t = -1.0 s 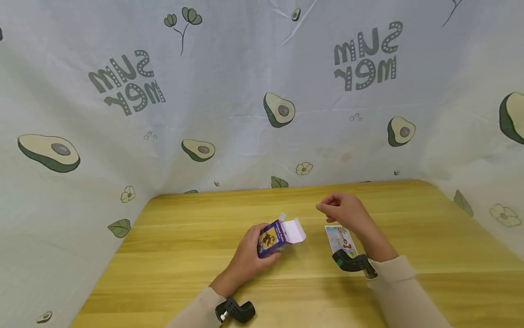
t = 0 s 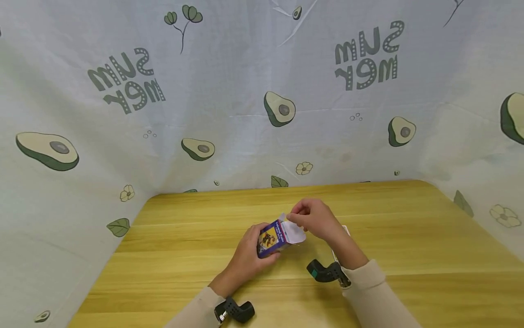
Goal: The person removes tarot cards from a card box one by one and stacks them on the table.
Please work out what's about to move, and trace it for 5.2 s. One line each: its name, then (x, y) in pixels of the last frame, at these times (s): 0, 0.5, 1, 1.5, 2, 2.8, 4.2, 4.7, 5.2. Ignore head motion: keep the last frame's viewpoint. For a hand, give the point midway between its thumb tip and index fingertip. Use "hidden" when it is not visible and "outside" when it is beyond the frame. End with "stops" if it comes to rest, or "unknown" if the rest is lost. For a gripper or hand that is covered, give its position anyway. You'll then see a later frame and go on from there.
tarot card with red-winged angel: hidden hidden hidden (288, 231) (291, 229) (297, 226) (308, 219) (314, 218) (320, 219)
right hand: (300, 218) (298, 225) (297, 230) (300, 229) (306, 225) (315, 221) (331, 208) (337, 204) (338, 200)

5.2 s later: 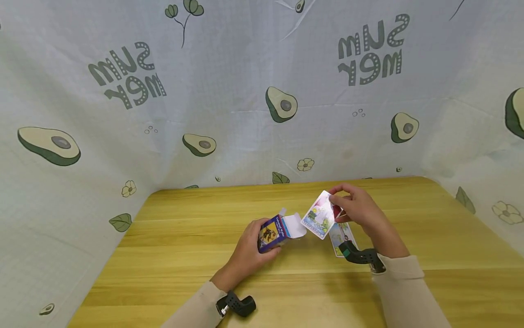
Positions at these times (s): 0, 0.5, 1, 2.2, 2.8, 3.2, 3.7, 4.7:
tarot card with red-winged angel: (322, 215) (326, 215) (329, 216) (339, 218) (343, 220) (343, 222) (343, 223) (345, 227)
right hand: (340, 196) (343, 199) (344, 199) (354, 200) (358, 202) (359, 205) (359, 209) (360, 215)

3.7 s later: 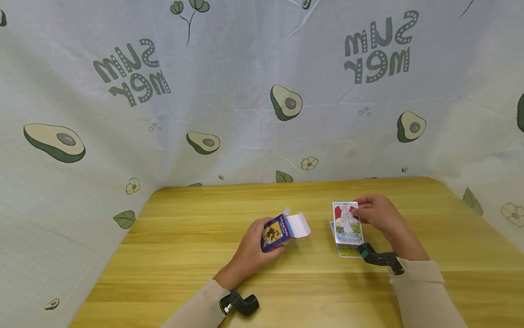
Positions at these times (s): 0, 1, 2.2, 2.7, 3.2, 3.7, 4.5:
tarot card with red-winged angel: (347, 223) (349, 226) (347, 234) (346, 235) stops
right hand: (364, 209) (365, 215) (364, 223) (364, 225) stops

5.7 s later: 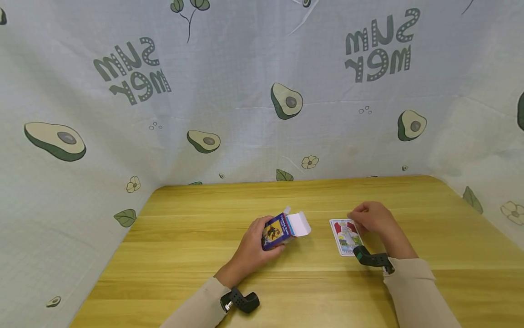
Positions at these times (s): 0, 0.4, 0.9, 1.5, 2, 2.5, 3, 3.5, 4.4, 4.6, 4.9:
right hand: (364, 217) (353, 212) (342, 211) (328, 213) (318, 215) (305, 217) (303, 224) (304, 226) (308, 223) (309, 222) (312, 220)

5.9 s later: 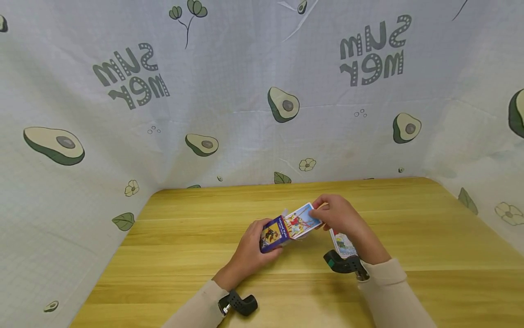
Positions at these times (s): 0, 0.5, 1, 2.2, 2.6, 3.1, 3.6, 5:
tarot card with figures holding wands: (302, 220) (306, 218) (311, 213) (333, 208) (337, 207) (339, 211) (345, 208) (347, 231)
right hand: (321, 213) (329, 207) (336, 202) (350, 192) (353, 196) (355, 202) (361, 203) (364, 223)

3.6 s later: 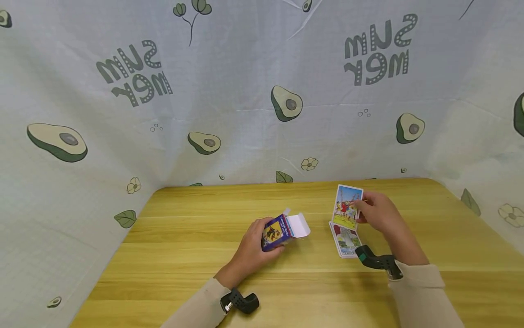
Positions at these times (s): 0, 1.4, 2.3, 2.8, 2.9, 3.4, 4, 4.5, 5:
tarot card with figures holding wands: (347, 208) (349, 231) (348, 234) stops
right hand: (364, 203) (366, 223) (366, 227) (366, 228) (366, 229) (366, 231) (367, 232) (366, 233) (359, 223)

